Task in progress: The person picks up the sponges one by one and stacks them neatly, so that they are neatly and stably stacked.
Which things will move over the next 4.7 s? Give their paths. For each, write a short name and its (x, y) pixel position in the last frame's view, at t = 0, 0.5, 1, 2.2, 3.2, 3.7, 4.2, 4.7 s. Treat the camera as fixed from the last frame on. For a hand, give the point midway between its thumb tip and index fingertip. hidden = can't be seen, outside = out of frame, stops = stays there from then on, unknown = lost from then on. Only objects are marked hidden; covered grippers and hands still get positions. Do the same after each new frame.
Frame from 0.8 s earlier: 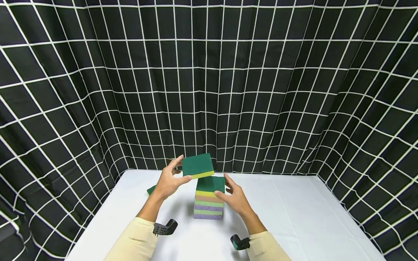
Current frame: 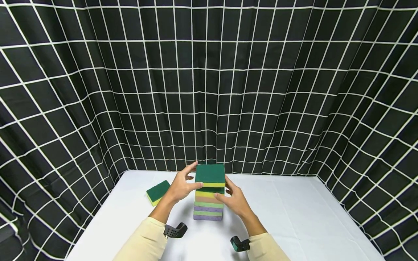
left hand: (204, 173) (205, 174) (205, 176) (205, 176) (204, 175) (188, 164) (160, 156) (155, 167)
right hand: (223, 183) (223, 183) (223, 183) (225, 171) (223, 175) stops

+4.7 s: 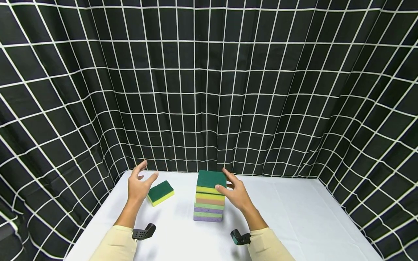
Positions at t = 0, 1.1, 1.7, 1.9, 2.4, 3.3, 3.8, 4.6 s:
green and yellow sponge: (160, 193) (160, 193) (160, 193) (160, 193) (161, 192) (161, 190) (166, 181) (174, 169)
left hand: (155, 168) (153, 188) (154, 196) (154, 197) (156, 198) (156, 194) (160, 184) (167, 172)

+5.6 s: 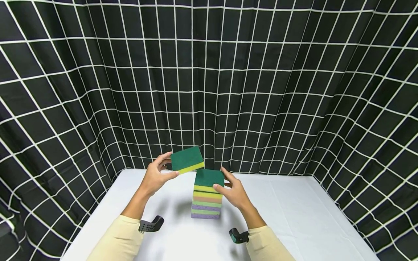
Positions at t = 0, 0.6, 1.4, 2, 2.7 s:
green and yellow sponge: (187, 160) (199, 164) (209, 171) (208, 174) (209, 174)
left hand: (179, 163) (190, 165) (200, 170) stops

